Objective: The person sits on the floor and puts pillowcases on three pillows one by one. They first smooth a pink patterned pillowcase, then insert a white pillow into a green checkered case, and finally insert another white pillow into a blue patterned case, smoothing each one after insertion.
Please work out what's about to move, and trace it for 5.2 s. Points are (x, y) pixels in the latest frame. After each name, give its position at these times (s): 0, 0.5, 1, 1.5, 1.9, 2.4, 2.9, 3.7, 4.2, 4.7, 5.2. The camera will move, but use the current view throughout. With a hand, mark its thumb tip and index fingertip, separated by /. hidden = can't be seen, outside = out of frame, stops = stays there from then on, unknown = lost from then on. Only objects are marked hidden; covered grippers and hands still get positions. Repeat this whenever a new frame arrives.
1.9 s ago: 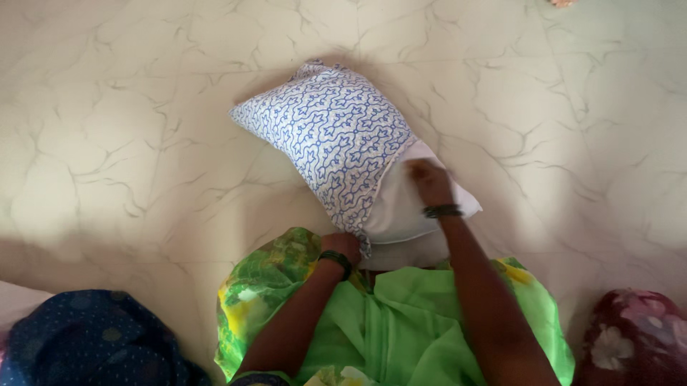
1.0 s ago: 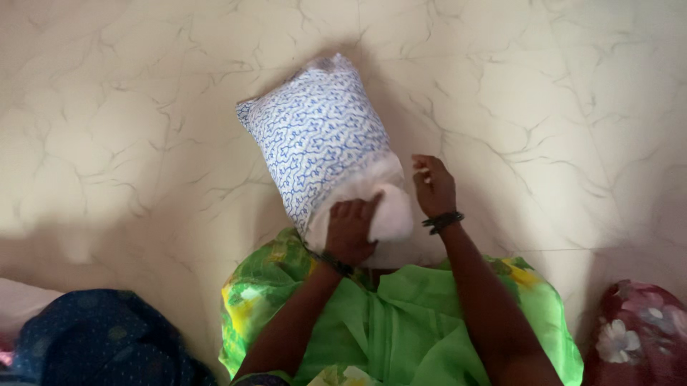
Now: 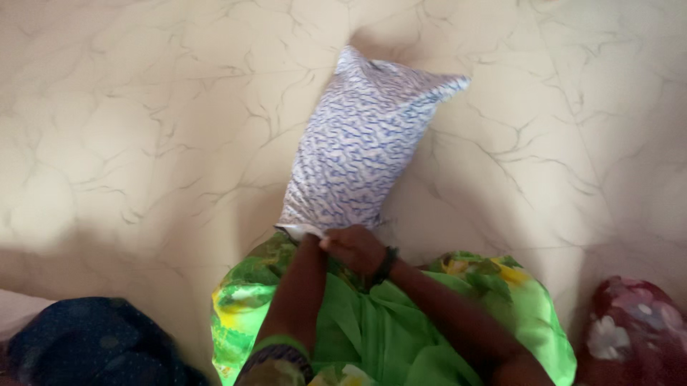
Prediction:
blue patterned pillowcase: (360, 145) (364, 124) (373, 125) (373, 143) (363, 137) (351, 136) (354, 144) (358, 131) stops
white pillow: (303, 231) (394, 206) (409, 197) (439, 201) (424, 201) (402, 203) (359, 222) (363, 203) (367, 215) (370, 207) (386, 205)
left hand: (362, 200)/(358, 176) (367, 225)/(367, 204) (345, 223)/(331, 199) (373, 258)/(367, 258) (322, 223)/(318, 224) (391, 232)/(400, 218) (377, 229)/(382, 213) (390, 222)/(391, 192) (339, 208)/(323, 189) (321, 199)/(319, 189) (361, 225)/(357, 206)
right hand: (333, 238)/(331, 237) (425, 174)/(434, 179) (369, 224)/(378, 202) (358, 213)/(353, 200) (339, 210)/(335, 199) (409, 183)/(408, 173) (380, 200)/(381, 193) (396, 185)/(399, 180) (394, 205)/(400, 193) (419, 189)/(427, 182) (425, 194)/(438, 189)

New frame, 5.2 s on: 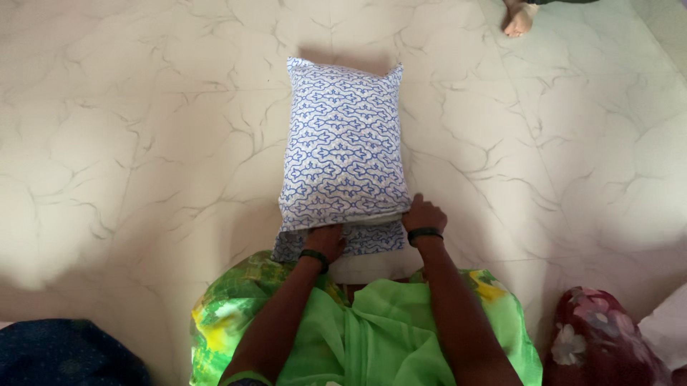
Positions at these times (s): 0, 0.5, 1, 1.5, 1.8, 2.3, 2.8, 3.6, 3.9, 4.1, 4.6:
blue patterned pillowcase: (343, 150) (343, 150) (345, 144) (350, 149) (351, 149) (354, 160) (367, 162) (328, 189) (329, 192) (348, 191) (350, 196)
left hand: (343, 239)/(339, 221) (331, 251)/(321, 223) (318, 225)/(307, 220) (334, 223)/(321, 209) (328, 216)/(328, 210) (336, 266)/(338, 256) (350, 277)/(346, 262) (339, 204)/(338, 191) (268, 187)/(245, 188) (286, 187)/(270, 192) (322, 207)/(311, 182)
right hand: (404, 209)/(416, 204) (379, 233)/(381, 230) (391, 244)/(392, 226) (390, 212)/(402, 211) (395, 206)/(395, 187) (369, 252)/(368, 251) (369, 265)/(372, 261) (411, 199)/(425, 189) (400, 192)/(424, 183) (419, 187)/(437, 178) (308, 206)/(318, 176)

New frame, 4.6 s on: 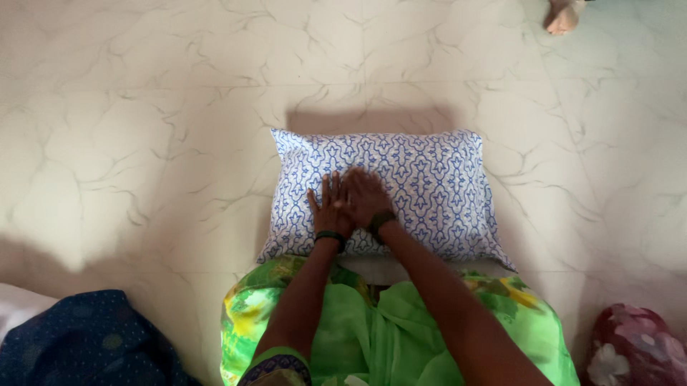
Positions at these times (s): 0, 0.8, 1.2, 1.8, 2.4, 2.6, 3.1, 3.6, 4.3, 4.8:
blue patterned pillowcase: (381, 196) (377, 197) (376, 199) (384, 206) (394, 208) (391, 208) (394, 209) (392, 210) (391, 208) (382, 173)
left hand: (352, 206)/(342, 180) (318, 191)/(289, 182) (297, 194)/(298, 197) (264, 173)/(268, 168) (354, 200)/(347, 174) (357, 200)/(344, 177) (396, 217)/(387, 189) (390, 200)/(374, 172) (303, 190)/(290, 202) (260, 167)/(270, 159)
right hand: (339, 204)/(349, 174) (428, 197)/(465, 190) (452, 193)/(452, 193) (511, 190)/(510, 189) (344, 216)/(355, 185) (372, 188)/(395, 163) (430, 187)/(463, 177) (430, 192)/(461, 178) (482, 192)/(499, 208) (539, 174)/(502, 164)

